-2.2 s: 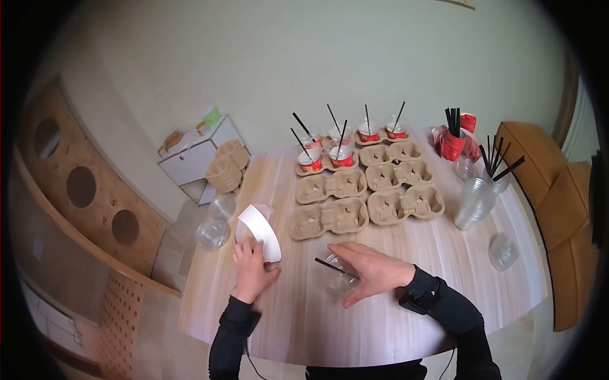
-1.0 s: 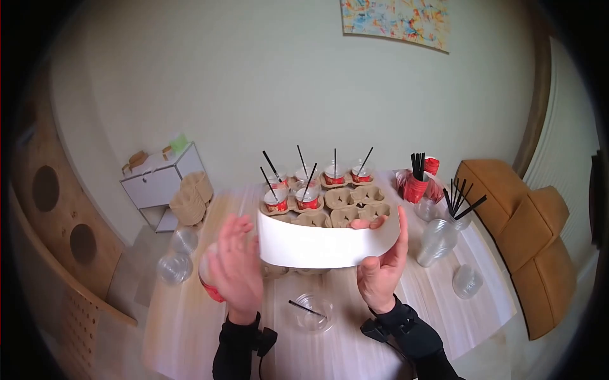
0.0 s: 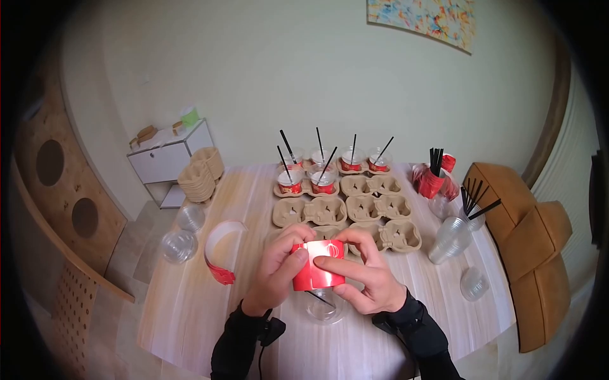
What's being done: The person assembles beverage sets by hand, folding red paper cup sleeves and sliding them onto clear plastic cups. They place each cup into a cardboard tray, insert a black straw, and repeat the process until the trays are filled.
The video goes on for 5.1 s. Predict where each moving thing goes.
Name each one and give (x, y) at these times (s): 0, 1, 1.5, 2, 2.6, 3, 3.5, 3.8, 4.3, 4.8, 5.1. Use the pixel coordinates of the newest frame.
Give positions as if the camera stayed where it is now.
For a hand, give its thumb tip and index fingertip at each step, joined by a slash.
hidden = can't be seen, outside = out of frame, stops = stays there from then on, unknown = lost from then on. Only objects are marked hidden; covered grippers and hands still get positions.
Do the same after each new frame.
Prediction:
clear plastic cup with lid and black straw: (324, 305) (318, 300) (380, 229) (348, 245) (367, 178) (359, 176) stops
red paper sleeve with gold characters: (319, 265) (274, 222) (327, 253) (330, 257) (360, 185) stops
clear plastic cup: hidden hidden hidden hidden hidden hidden hidden hidden hidden (460, 226) (401, 294)
left hand: (303, 251)/(308, 257) (266, 221)/(283, 207) (330, 258)/(331, 229) (338, 260)/(340, 239) (323, 245)/(313, 221) (339, 265)/(339, 243) (344, 274)/(348, 251) (352, 281)/(353, 258) (353, 287)/(357, 264) (359, 298)/(367, 273) (384, 313)/(383, 266)
right hand: (335, 288)/(320, 262) (322, 331)/(302, 283) (386, 248)/(389, 192) (347, 257)/(351, 213) (362, 178)/(375, 160) (351, 178)/(361, 159) (356, 188)/(368, 166) (368, 218)/(373, 213) (415, 216)/(419, 195) (456, 235)/(452, 191) (394, 311)/(408, 245)

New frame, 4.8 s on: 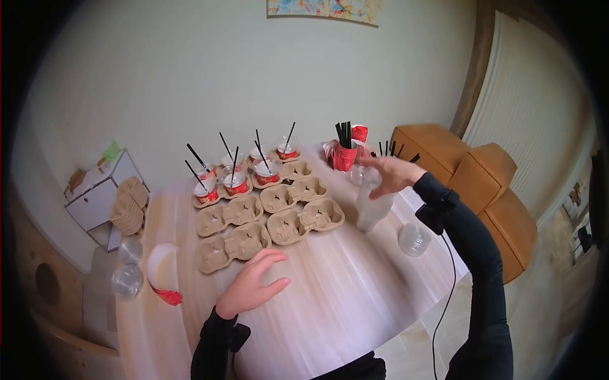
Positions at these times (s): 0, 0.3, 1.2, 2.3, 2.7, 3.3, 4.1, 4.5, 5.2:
clear plastic cup: (375, 190) (315, 270) (305, 279) (292, 284) (291, 284) (293, 274) (277, 264) (260, 254) (250, 303)
clear plastic dome lid: hidden hidden (412, 239) (302, 280) (300, 281) (300, 269) (281, 257) (260, 248) (247, 299)
black straw: hidden hidden hidden hidden hidden hidden (283, 239) (262, 232) (244, 299)
left hand: (286, 283)/(286, 258) (316, 292)/(295, 248) (316, 302)/(299, 257) (316, 298)/(290, 257) (313, 292)/(285, 255) (312, 296)/(289, 253) (296, 285)/(268, 238) (269, 277)/(234, 233) (164, 291)/(160, 291)
right hand: (373, 199)/(359, 159) (317, 288)/(310, 223) (408, 237)/(412, 222) (293, 314)/(289, 247) (284, 316)/(283, 248) (372, 163)/(380, 156) (283, 227)/(284, 223) (259, 282)/(250, 222) (272, 318)/(242, 261)

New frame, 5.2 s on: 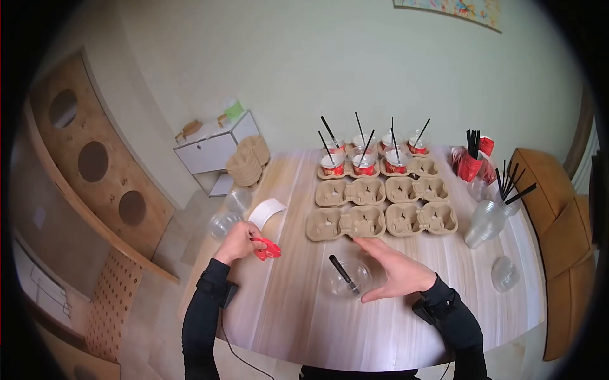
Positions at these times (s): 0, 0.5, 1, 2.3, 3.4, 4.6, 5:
clear plastic cup: (346, 279) (346, 279) (346, 279) (346, 279) (361, 249) (379, 215) (431, 151)
clear plastic dome lid: (346, 274) (346, 274) (346, 274) (346, 274) (365, 244) (392, 204) (435, 144)
black straw: (344, 274) (344, 274) (344, 274) (344, 274) (368, 235) (405, 182) (439, 128)
red paper sleeve with lucky print: (261, 220) (290, 200) (392, 206) (341, 234) (307, 202) (368, 223) (426, 157)
left hand: (262, 244)/(259, 243) (276, 194)/(276, 193) (284, 206)/(285, 184) (325, 217)/(325, 224) (301, 201)/(314, 191) (344, 222)/(350, 206) (372, 251)/(373, 232)
right hand: (363, 301)/(358, 239) (367, 255)/(374, 211) (414, 220)/(467, 181) (351, 257)/(337, 237) (357, 270)/(357, 221) (379, 217)/(390, 185) (422, 148)/(440, 133)

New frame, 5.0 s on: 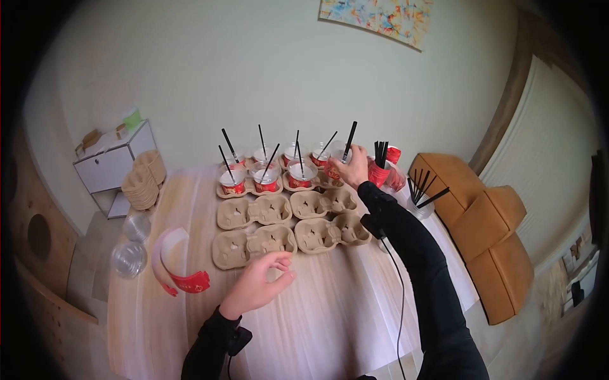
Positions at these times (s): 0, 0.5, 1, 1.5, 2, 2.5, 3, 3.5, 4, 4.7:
clear plastic cup: (340, 164) (331, 177) stops
clear plastic dome lid: (344, 157) (332, 170) stops
black straw: (349, 142) (333, 162) stops
red paper sleeve with lucky print: (335, 170) (328, 182) stops
left hand: (293, 276)/(290, 255) (293, 279)/(292, 260) (304, 290)/(303, 270) (308, 297)/(307, 276) (308, 298)/(308, 277) (304, 296)/(304, 275) (308, 299)/(308, 279) (307, 300)/(308, 279) (305, 300)/(305, 280) (287, 291)/(278, 271)
right hand: (330, 161)/(349, 146) (323, 181)/(336, 159) (368, 217)/(367, 196) (309, 242)/(319, 214) (333, 227)/(341, 208) (335, 202)/(343, 194) (333, 213)/(336, 211) (333, 215)/(339, 217) (343, 254)/(333, 220) (397, 238)/(380, 199)

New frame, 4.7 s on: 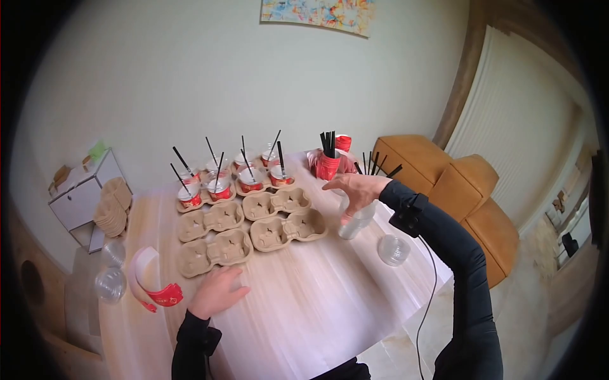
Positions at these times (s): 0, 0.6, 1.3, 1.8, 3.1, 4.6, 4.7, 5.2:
clear plastic cup: hidden (359, 206) (365, 193) (280, 274) (278, 281) (275, 279) (273, 278) (264, 275)
clear plastic dome lid: hidden hidden hidden hidden (286, 278) (280, 276) (278, 276) (268, 273)
left hand: (247, 290)/(238, 273) (279, 305)/(275, 283) (296, 289)/(286, 255) (296, 293)/(267, 245) (302, 302)/(259, 241) (294, 295)/(264, 256) (288, 290)/(262, 255) (276, 277)/(258, 254)
right hand: (346, 223)/(325, 188) (360, 216)/(340, 179) (353, 209)/(341, 160) (363, 243)/(363, 229) (281, 314)/(267, 259) (283, 311)/(261, 255) (282, 313)/(260, 249) (266, 290)/(257, 239)

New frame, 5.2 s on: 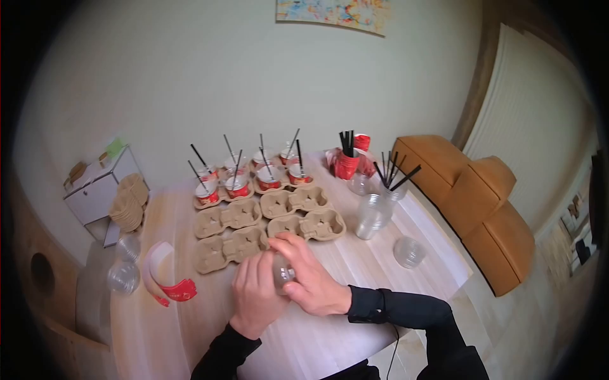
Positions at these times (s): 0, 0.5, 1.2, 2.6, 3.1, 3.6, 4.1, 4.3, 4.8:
clear plastic cup: (279, 274) (284, 271) (257, 261) (245, 303) stops
clear plastic dome lid: (284, 271) (291, 266) (260, 255) (242, 300) stops
black straw: hidden hidden (284, 227) (241, 298) stops
red paper sleeve with lucky print: hidden (157, 268) (157, 268) (164, 228) (259, 221) (228, 248) (221, 260) stops
left hand: (291, 275)/(274, 251) (302, 286)/(276, 251) (284, 278)/(261, 245) (160, 245)/(158, 241) (203, 259)/(188, 238) (205, 245)/(216, 245) (204, 249)/(211, 231) (195, 247)/(197, 225) (199, 249)/(196, 226)
right hand: (280, 288)/(273, 237) (372, 167)/(377, 161) (291, 207)/(290, 214) (255, 270)/(250, 223) (278, 234)/(305, 195) (252, 261)/(246, 227) (243, 278)/(225, 264) stops

